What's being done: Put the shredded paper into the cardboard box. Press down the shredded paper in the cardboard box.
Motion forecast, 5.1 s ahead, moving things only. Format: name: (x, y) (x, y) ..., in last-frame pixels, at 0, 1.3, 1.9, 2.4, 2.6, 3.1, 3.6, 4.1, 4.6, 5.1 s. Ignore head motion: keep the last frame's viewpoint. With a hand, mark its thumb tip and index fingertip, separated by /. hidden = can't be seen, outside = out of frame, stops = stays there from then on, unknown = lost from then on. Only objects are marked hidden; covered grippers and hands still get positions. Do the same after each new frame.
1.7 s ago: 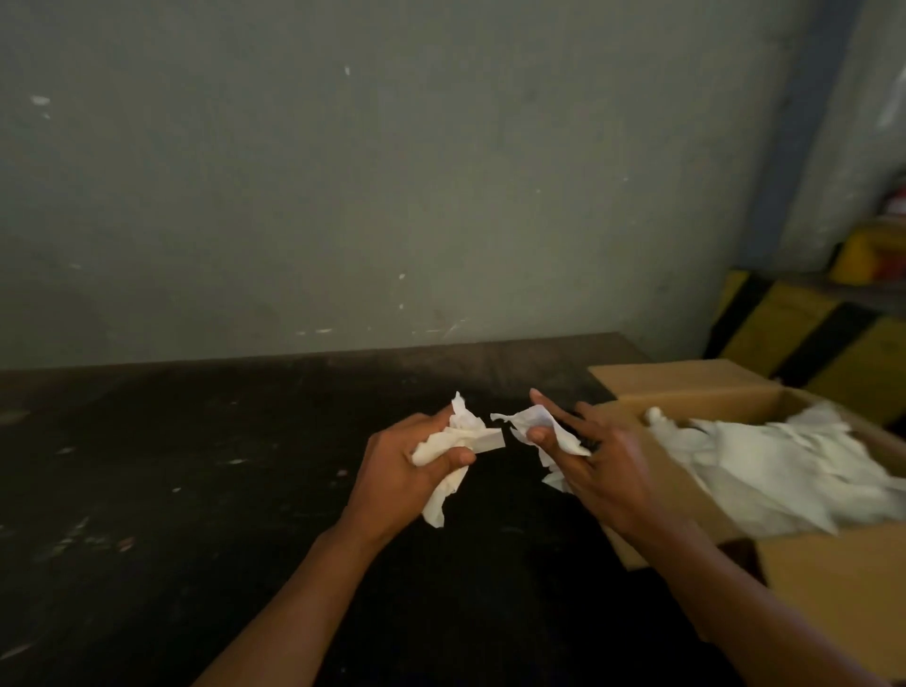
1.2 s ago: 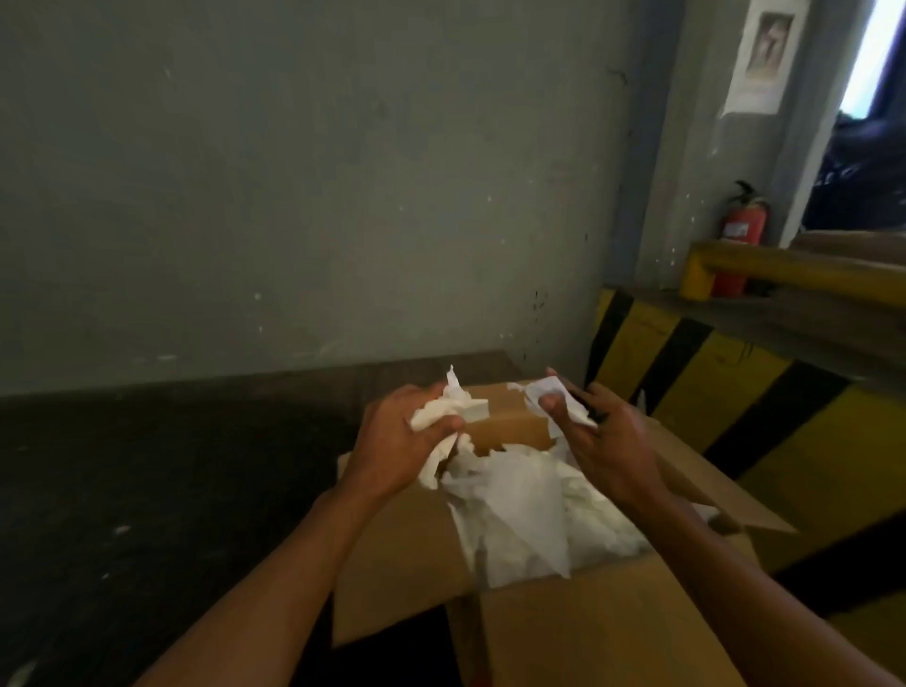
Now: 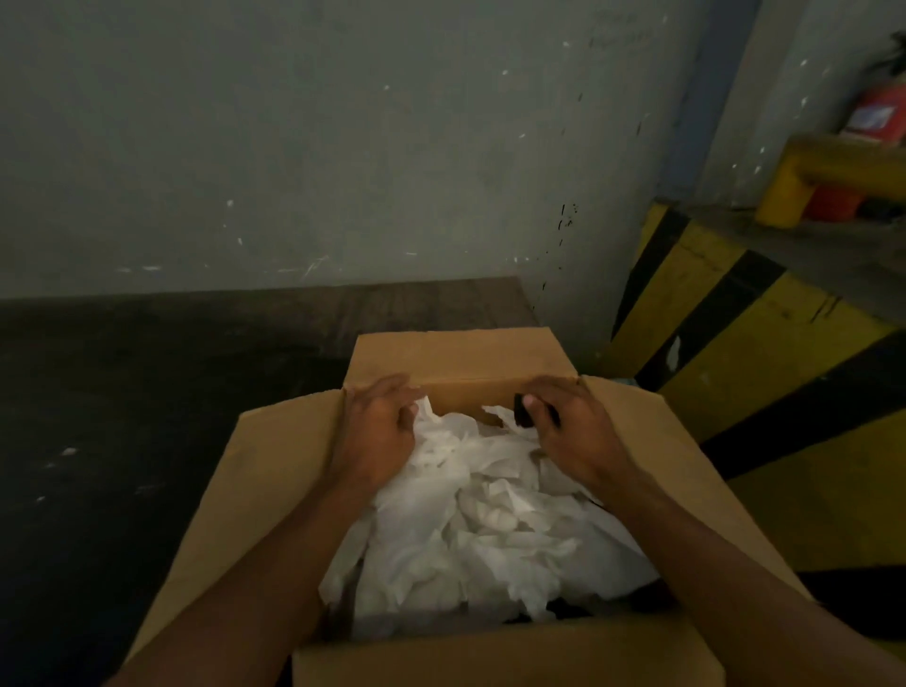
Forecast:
pile of white shredded paper: (481, 524) (471, 509) (457, 520) (466, 505) (464, 513) (466, 515) (476, 521) (475, 522) (498, 519) (479, 554)
left hand: (408, 399)/(420, 382) (469, 543)/(431, 460) (385, 615)/(424, 470) (401, 606)/(430, 500) (401, 610)/(439, 472) (385, 603)/(436, 499) (464, 520)/(424, 381) (466, 496)/(422, 439) (464, 451)/(432, 398) (478, 520)/(440, 449)
right hand: (527, 395)/(521, 397) (487, 512)/(501, 458) (478, 588)/(497, 453) (483, 599)/(500, 484) (497, 603)/(507, 459) (517, 616)/(504, 465) (486, 505)/(523, 387) (487, 488)/(508, 437) (508, 459)/(522, 408) (600, 478)/(613, 444)

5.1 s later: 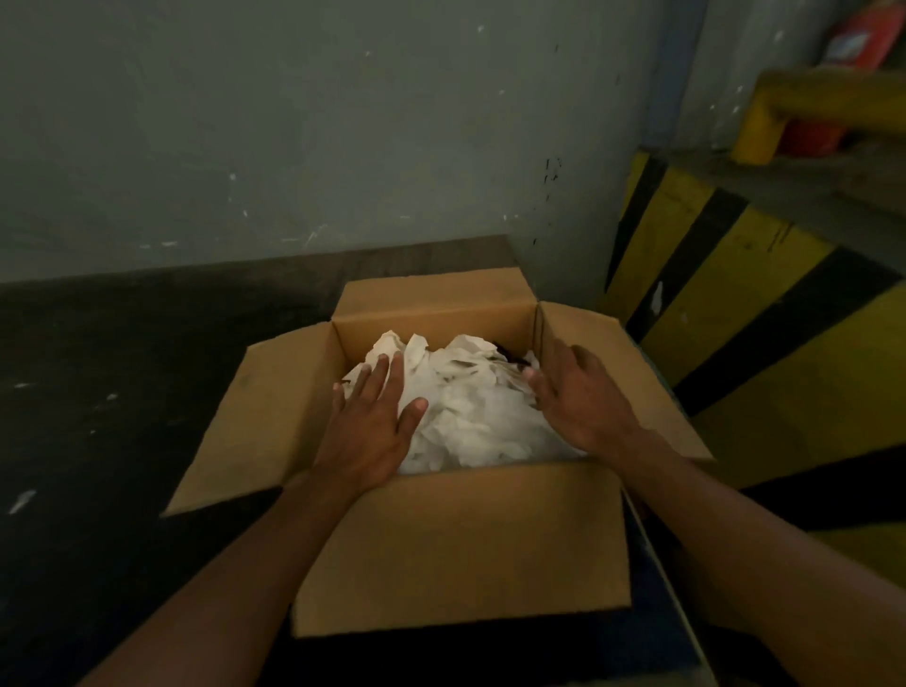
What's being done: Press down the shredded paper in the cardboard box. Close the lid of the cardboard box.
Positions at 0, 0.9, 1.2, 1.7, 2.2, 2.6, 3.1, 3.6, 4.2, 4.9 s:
cardboard box: (450, 446) (432, 451) (441, 439) (456, 437) (455, 442) (457, 433) (462, 438) (466, 429) (461, 417) (468, 450)
left hand: (425, 396)/(400, 351) (491, 473)/(475, 420) (451, 481)/(429, 412) (249, 490)/(169, 517) (331, 465)/(301, 418) (357, 473)/(360, 470) (366, 404)/(369, 397) (389, 345)/(344, 285) (387, 340)/(306, 267) (320, 369)/(335, 350)
right hand: (529, 366)/(550, 346) (595, 430)/(624, 375) (525, 455)/(513, 421) (423, 443)/(446, 415) (419, 447)/(450, 385) (437, 457)/(406, 420) (473, 408)/(473, 390) (468, 326)/(518, 281) (473, 318)/(548, 235) (551, 363)/(535, 332)

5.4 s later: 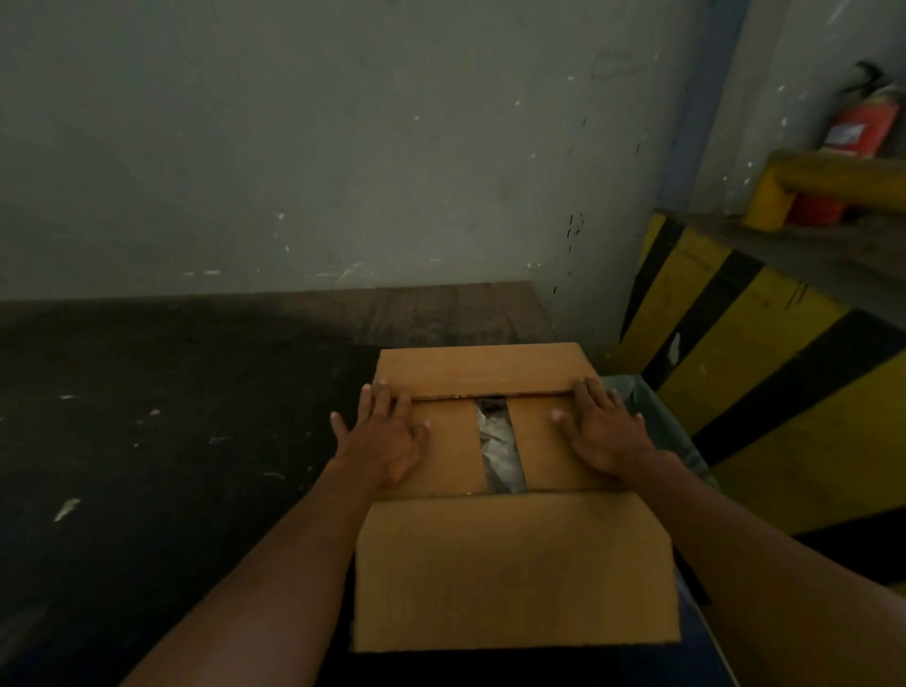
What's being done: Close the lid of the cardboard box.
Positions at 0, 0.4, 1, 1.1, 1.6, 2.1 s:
cardboard box: (503, 475) (502, 487) (508, 511) (519, 525) (522, 498) (498, 465)
left hand: (431, 421)/(408, 381) (438, 492)/(397, 432) (394, 569)/(344, 526) (363, 526)/(346, 512) (471, 439)/(448, 389) (468, 397)/(455, 365)
right hand: (555, 410)/(578, 379) (571, 472)/(596, 432) (622, 552)/(643, 504) (650, 507)/(667, 471) (595, 443)/(624, 376) (540, 391)/(562, 358)

